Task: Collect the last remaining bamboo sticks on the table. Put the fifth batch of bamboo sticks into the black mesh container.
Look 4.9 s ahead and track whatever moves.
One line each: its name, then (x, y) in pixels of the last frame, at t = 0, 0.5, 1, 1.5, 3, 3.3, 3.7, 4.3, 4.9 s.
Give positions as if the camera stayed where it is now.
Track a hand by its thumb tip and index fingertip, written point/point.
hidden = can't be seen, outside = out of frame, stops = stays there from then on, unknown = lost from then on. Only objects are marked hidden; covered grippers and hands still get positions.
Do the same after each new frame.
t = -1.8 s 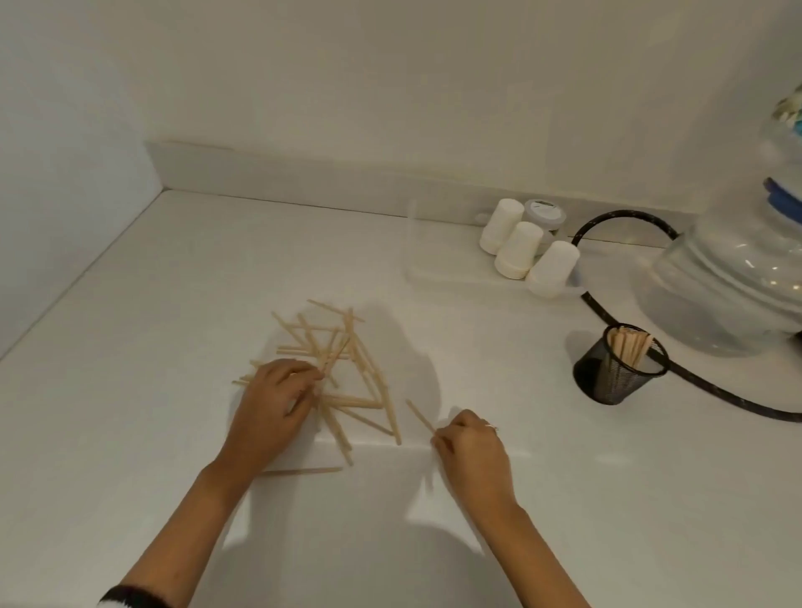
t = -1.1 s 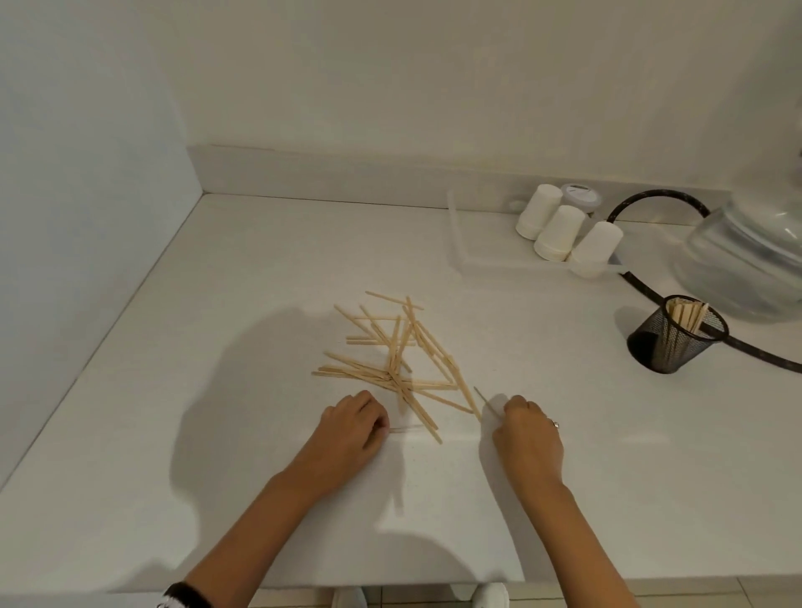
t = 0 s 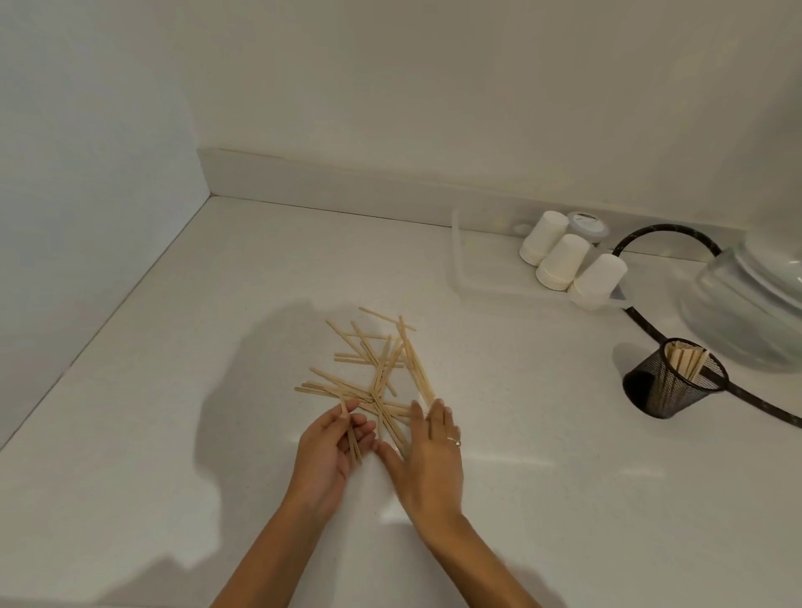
bunch of bamboo sticks: (352, 434) (353, 437) (357, 437) (440, 408) (370, 365) (353, 378) (357, 387) (627, 343) (724, 366)
left hand: (349, 414)/(361, 403) (351, 416)/(363, 405) (358, 418)/(369, 407) (391, 363)/(397, 376) (393, 322)/(379, 364) (376, 337)/(381, 389) (359, 342)/(365, 387) (506, 389)/(518, 384) (535, 402)/(518, 369)
right hand: (377, 437)/(416, 400) (437, 431)/(423, 427) (435, 436)/(436, 435) (440, 418)/(440, 418) (391, 398)/(369, 392) (373, 406)/(357, 394) (389, 411)/(387, 399) (664, 350)/(661, 340) (757, 346)/(737, 343)

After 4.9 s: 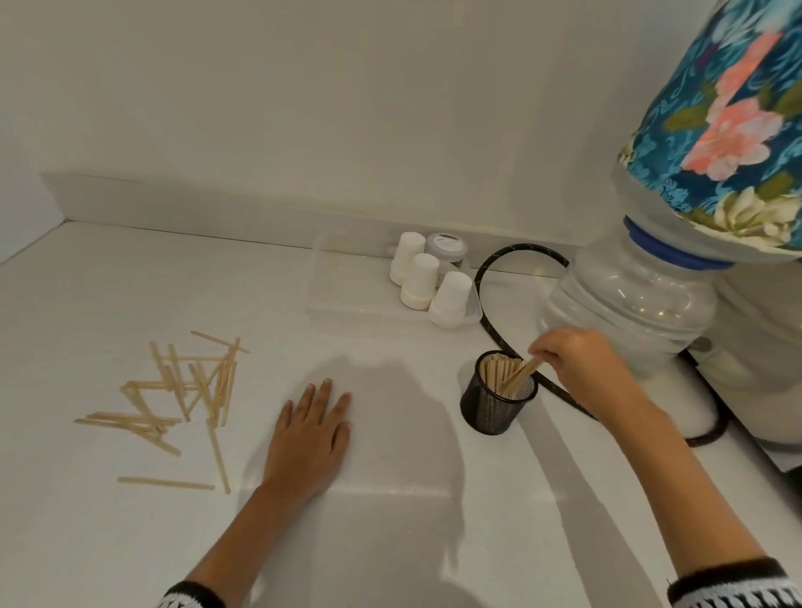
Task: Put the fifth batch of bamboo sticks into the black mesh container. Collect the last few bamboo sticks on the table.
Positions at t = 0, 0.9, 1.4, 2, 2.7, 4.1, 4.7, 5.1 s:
bunch of bamboo sticks: hidden hidden (146, 434) (137, 443) (140, 453) (134, 441) (148, 465) (121, 456)
left hand: (344, 422)/(344, 389) (333, 440)/(339, 406) (120, 420)/(138, 400) (96, 458)/(118, 444) (106, 423)/(131, 389) (66, 416)/(92, 392) (63, 406)/(86, 390) (136, 400)/(167, 416)
right hand: (544, 353)/(532, 351) (443, 370)/(440, 361) (207, 468)/(242, 426) (151, 485)/(155, 437) (192, 466)/(212, 442) (173, 463)/(165, 446) (148, 454)/(149, 457) (119, 448)/(108, 455)

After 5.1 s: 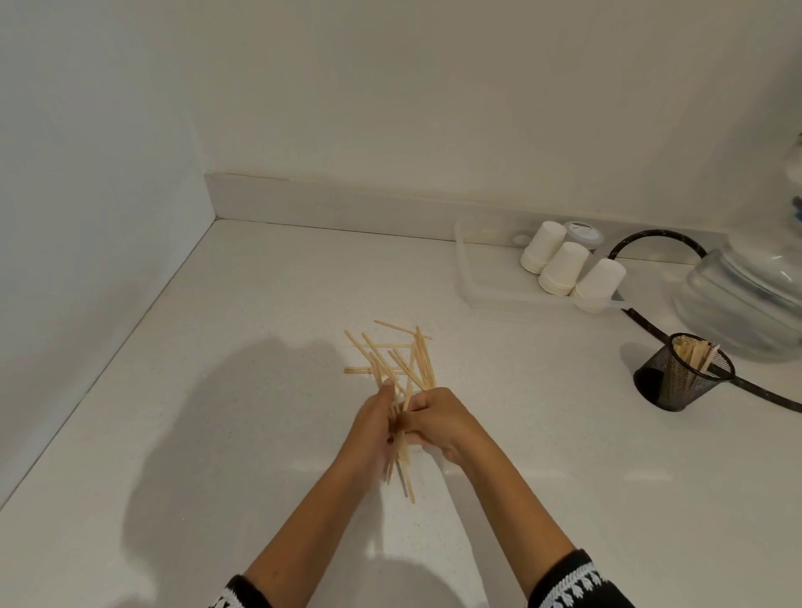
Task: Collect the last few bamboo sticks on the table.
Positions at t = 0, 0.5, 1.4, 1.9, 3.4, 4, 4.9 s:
bunch of bamboo sticks: (397, 432) (383, 429) (383, 386) (324, 426) (346, 408) (348, 412) (405, 412)
left hand: (391, 384)/(415, 397) (376, 367)/(387, 383) (404, 349)/(397, 386) (319, 357)/(328, 389) (334, 367)/(359, 380) (336, 371)/(358, 381) (389, 370)/(418, 386)
right hand: (392, 426)/(396, 431) (419, 392)/(416, 400) (402, 408)/(377, 403) (392, 453)/(399, 449) (432, 386)/(421, 379) (447, 398)/(441, 396) (413, 401)/(410, 403)

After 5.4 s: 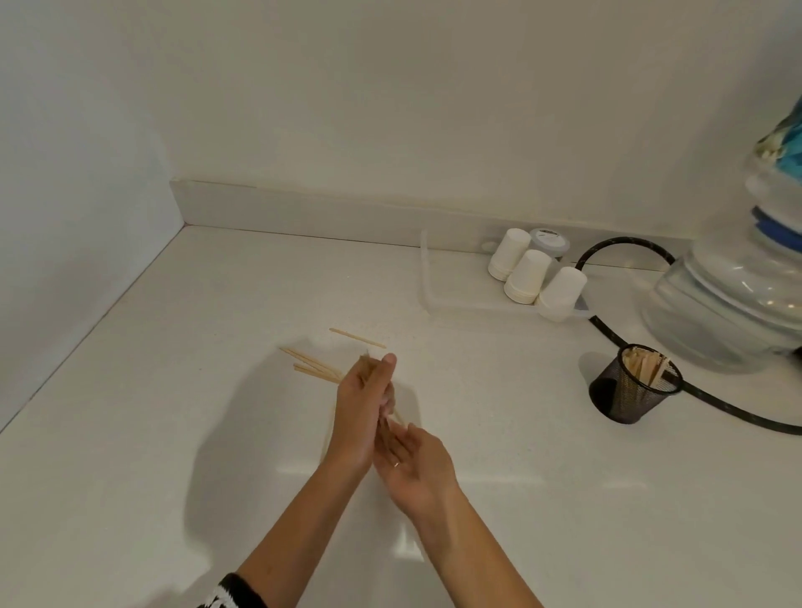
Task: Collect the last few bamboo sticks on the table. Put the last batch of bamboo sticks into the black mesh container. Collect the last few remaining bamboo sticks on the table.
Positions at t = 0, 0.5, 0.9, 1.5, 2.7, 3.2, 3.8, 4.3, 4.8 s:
bunch of bamboo sticks: (378, 404) (428, 401) (496, 378) (674, 365) hidden hidden hidden hidden hidden
bunch of bamboo sticks: (315, 366) (315, 366) (315, 366) (315, 366) (315, 366) (315, 366) (361, 409) (334, 455) (333, 450)
left hand: (394, 357)/(381, 388) (423, 354)/(454, 392) (461, 342)/(490, 357) (493, 395)/(478, 367) (393, 423)/(398, 408) (307, 408)/(306, 408) (296, 412)/(306, 405) (314, 419)/(330, 419) (324, 415)/(341, 420)
right hand: (402, 428)/(378, 423) (447, 414)/(432, 409) (519, 388)/(519, 376) (696, 339)/(677, 340) (471, 387)/(470, 392) (366, 400)/(369, 408) (384, 432)/(377, 416) (329, 458)/(326, 461) (334, 429)/(331, 422)

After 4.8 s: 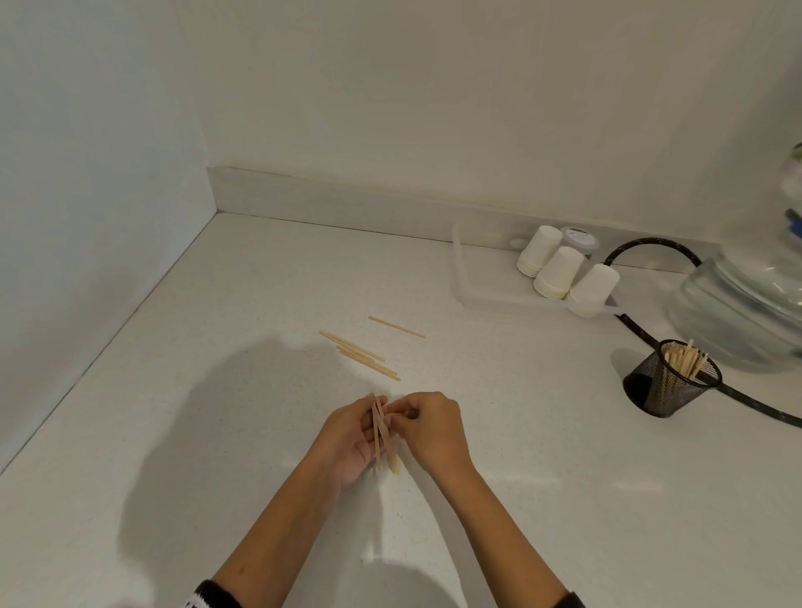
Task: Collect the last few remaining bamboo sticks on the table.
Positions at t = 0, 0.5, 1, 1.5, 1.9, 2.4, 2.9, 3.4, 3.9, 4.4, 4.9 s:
bunch of bamboo sticks: (383, 434) (363, 397) (327, 374) (321, 380) (321, 379) (322, 385) (380, 406) (403, 364) (450, 380) (527, 389) (613, 405)
left hand: (377, 398)/(393, 404) (381, 360)/(369, 381) (345, 361)/(337, 371) (327, 353)/(329, 361) (324, 354)/(329, 363) (327, 360)/(328, 367) (368, 359)/(402, 380) (423, 338)/(414, 363) (452, 335)/(465, 340) (505, 350)/(498, 350) (583, 375)/(584, 423)
right hand: (390, 411)/(386, 405) (386, 422)/(365, 427) (369, 382)/(356, 384) (351, 362)/(368, 330) (384, 365)/(375, 369) (420, 388)/(415, 390) (383, 379)/(392, 398) (421, 408)/(398, 411) (471, 400)/(454, 397) (560, 396)/(557, 386) (642, 393)/(638, 384)

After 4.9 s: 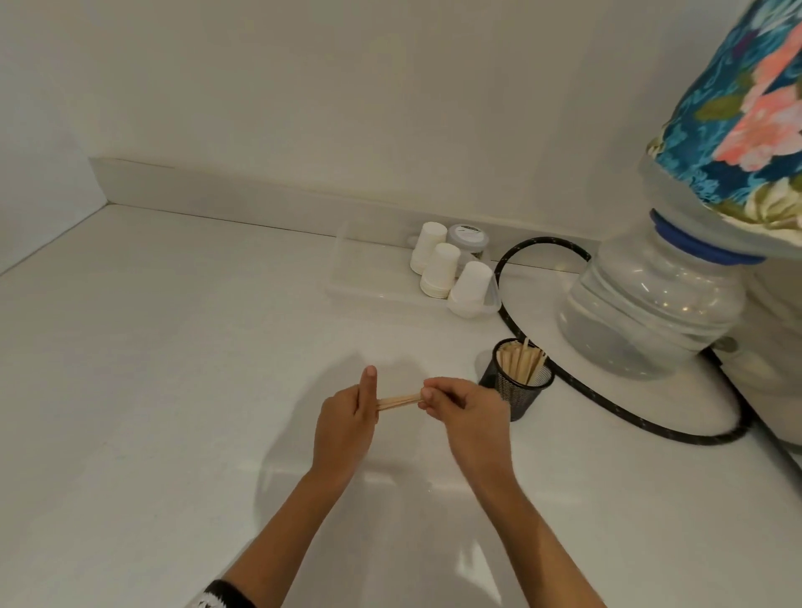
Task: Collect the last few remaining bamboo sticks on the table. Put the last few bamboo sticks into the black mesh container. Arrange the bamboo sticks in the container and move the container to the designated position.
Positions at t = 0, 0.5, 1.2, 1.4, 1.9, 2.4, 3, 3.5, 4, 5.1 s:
black mesh container: (518, 379) (518, 379) (518, 379) (506, 382) (482, 385) (462, 390) (462, 379) (444, 380) (440, 375) (463, 368)
bunch of bamboo sticks: (399, 401) (538, 354) hidden hidden hidden hidden hidden hidden hidden hidden
left hand: (369, 369)/(375, 421) (375, 403)/(364, 387) (370, 401)/(364, 388) stops
right hand: (425, 389)/(422, 379) (560, 324)/(549, 323) (510, 370)/(541, 314) (483, 392)/(540, 333) (453, 378)/(512, 325) (437, 383)/(498, 331) (426, 382)/(498, 321) (414, 394)/(481, 336) (412, 383)/(460, 345) (428, 376)/(485, 343)

